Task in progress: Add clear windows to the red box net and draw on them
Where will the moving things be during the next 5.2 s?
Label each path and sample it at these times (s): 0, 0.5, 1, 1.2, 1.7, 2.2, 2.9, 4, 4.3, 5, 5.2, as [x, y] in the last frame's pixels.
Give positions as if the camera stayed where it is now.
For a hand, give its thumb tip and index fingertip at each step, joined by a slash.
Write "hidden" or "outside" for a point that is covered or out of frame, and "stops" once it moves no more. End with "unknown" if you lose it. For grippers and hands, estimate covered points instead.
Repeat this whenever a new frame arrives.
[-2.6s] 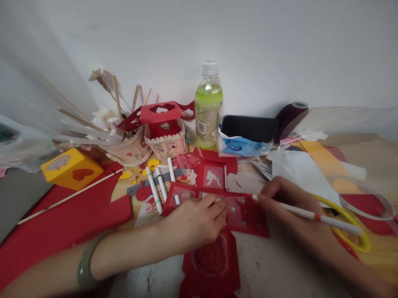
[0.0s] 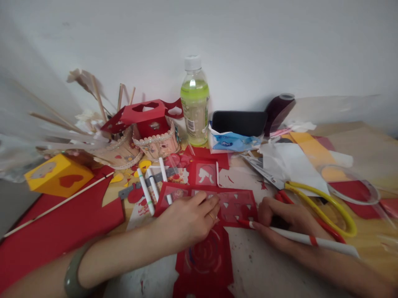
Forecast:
white marker with red tip: [298, 238] [298, 235] [298, 238] [297, 236] [298, 236] [295, 237] [319, 230] [339, 211] [323, 199] [316, 197] [292, 198]
white marker cap: hidden hidden hidden hidden hidden hidden hidden [195, 188] [173, 160] hidden hidden
left hand: [213, 217]/[218, 206] [213, 217]/[218, 207] [213, 217]/[218, 206] [213, 217]/[218, 206] [212, 216]/[219, 206] [213, 216]/[219, 205] [215, 216]/[220, 204] [203, 191]/[212, 186] [177, 163]/[188, 155] [173, 172]/[187, 178] [184, 176]/[187, 177]
right hand: [252, 219]/[270, 232] [255, 220]/[274, 234] [254, 218]/[271, 231] [253, 217]/[269, 230] [253, 219]/[269, 231] [251, 217]/[267, 230] [264, 210]/[284, 224] [279, 186]/[300, 202] [277, 180]/[290, 197] [282, 179]/[287, 193] [250, 187]/[262, 196]

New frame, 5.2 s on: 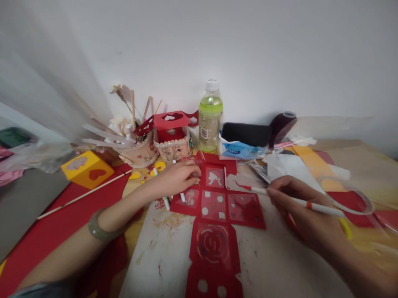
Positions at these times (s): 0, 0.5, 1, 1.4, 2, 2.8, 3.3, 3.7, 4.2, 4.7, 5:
red box net with windows: [214, 209] [211, 209] [213, 209] [216, 205] [228, 211] [228, 216] [225, 216] [223, 216] [227, 221] [215, 212] [219, 212]
white marker with red tip: [292, 199] [255, 207] [272, 194] [315, 190] [295, 189] [263, 221] [251, 221] [253, 220] [281, 187] [343, 176] [269, 199]
left hand: [196, 178]/[198, 179] [203, 191]/[197, 180] [205, 191]/[195, 183] [210, 188]/[198, 181] [214, 188]/[198, 176] [216, 224]/[208, 223] [216, 227]/[204, 228] [216, 227]/[204, 228] [217, 227]/[205, 227] [211, 199]/[191, 195] [211, 191]/[196, 191]
right hand: [257, 189]/[267, 198] [236, 195]/[246, 206] [253, 182]/[248, 184] [288, 164]/[271, 169] [264, 186]/[265, 183] [240, 217]/[239, 222] [239, 213]/[234, 221] [248, 213]/[233, 217] [284, 187]/[266, 178] [301, 167]/[301, 169] [250, 187]/[257, 200]

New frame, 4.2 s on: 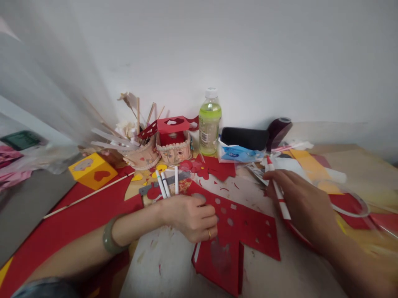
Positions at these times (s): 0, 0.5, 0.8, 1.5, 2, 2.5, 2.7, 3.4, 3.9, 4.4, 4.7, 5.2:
red box net with windows: [225, 220] [215, 210] [219, 212] [220, 215] [218, 214] [219, 218] [221, 222] [228, 231] [228, 220] [224, 215] [221, 206] [221, 204]
white marker with red tip: [277, 189] [332, 177] [264, 199] [258, 204] [272, 192] [279, 190] [278, 184] [267, 189] [282, 219] [262, 239] [261, 222] [258, 226]
white marker cap: hidden hidden hidden hidden hidden [197, 177] [198, 178] [202, 183] hidden hidden hidden hidden
left hand: [216, 227]/[204, 227] [210, 200]/[191, 196] [211, 193]/[196, 192] [209, 196]/[197, 191] [208, 172]/[199, 186] [210, 182]/[200, 185] [214, 185]/[202, 187] [219, 189]/[205, 192] [232, 192]/[218, 226] [234, 212]/[227, 213] [234, 213]/[232, 206] [236, 214]/[236, 205]
right hand: [280, 189]/[263, 181] [293, 168]/[295, 171] [247, 188]/[254, 201] [242, 196]/[252, 205] [252, 184]/[263, 196] [263, 177]/[266, 186] [262, 172]/[254, 173] [247, 193]/[246, 190] [258, 206]/[254, 201] [257, 231]/[242, 230] [258, 214]/[239, 205] [257, 219]/[240, 208]

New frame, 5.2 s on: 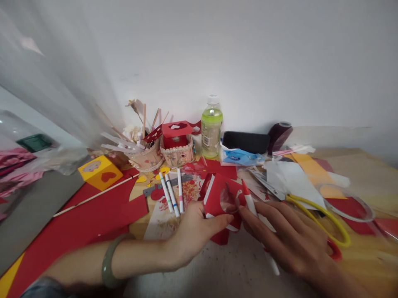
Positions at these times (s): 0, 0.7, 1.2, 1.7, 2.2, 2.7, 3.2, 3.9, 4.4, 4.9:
red box net with windows: [223, 204] [233, 210] [232, 209] [231, 210] [228, 208] [233, 192] [237, 200] [235, 205] [236, 209] [242, 216]
white marker with red tip: [259, 226] [270, 241] [267, 238] [263, 237] [276, 224] [290, 209] [294, 215] [297, 207] [288, 204] [327, 193]
left hand: [237, 214]/[237, 207] [244, 232]/[237, 237] [245, 234]/[235, 238] [242, 227]/[229, 240] [231, 206]/[238, 210] [245, 215]/[250, 205] [236, 205]/[237, 203] [238, 207]/[236, 205] [242, 216]/[241, 212] [235, 195]/[227, 225]
right hand: [257, 220]/[241, 209] [262, 239]/[243, 230] [266, 239]/[244, 229] [262, 242]/[243, 232] unknown

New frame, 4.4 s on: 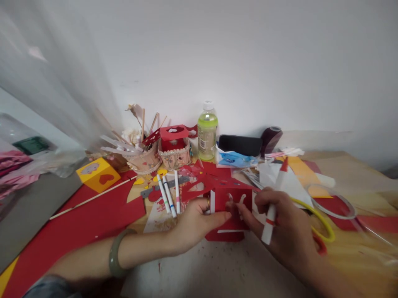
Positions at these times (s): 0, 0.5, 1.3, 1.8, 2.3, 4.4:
red box net with windows: [229, 207] [232, 212] [249, 215] [244, 212] [241, 219] [230, 222]
white marker with red tip: [275, 201] [306, 190] [379, 191] [318, 270] [284, 216] [311, 195]
left hand: [234, 213]/[234, 210] [226, 193]/[220, 222] [243, 211]/[248, 215] [224, 252]/[231, 252] [226, 277]/[235, 269] [215, 262]/[223, 248]
right hand: [245, 199]/[260, 204] [278, 184]/[280, 186] outside/[339, 166] [288, 250]/[272, 236] [259, 205]/[264, 215] [306, 174]/[290, 193]

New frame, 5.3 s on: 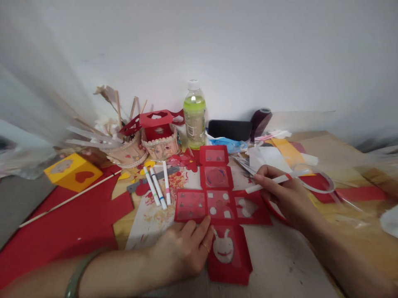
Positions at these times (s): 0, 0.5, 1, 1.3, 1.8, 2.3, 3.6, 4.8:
red box net with windows: [220, 206] [219, 204] [219, 205] [218, 205] [213, 202] [212, 202] [213, 201] [212, 196]
white marker with red tip: [272, 181] [268, 183] [262, 221] [269, 249] [272, 235] [265, 236] [246, 171] [260, 207]
left hand: [205, 237]/[212, 229] [204, 235]/[211, 227] [205, 230]/[208, 228] [204, 243]/[207, 235] [209, 285]/[213, 265] [211, 283]/[213, 265] [185, 206]/[194, 199] [199, 193]/[201, 213]
right hand: [251, 173]/[262, 187] [254, 171]/[250, 185] [229, 221]/[242, 229] [234, 239]/[248, 247] [227, 224]/[235, 233] [222, 220]/[238, 231] [233, 154]/[230, 176] [247, 196]/[247, 215]

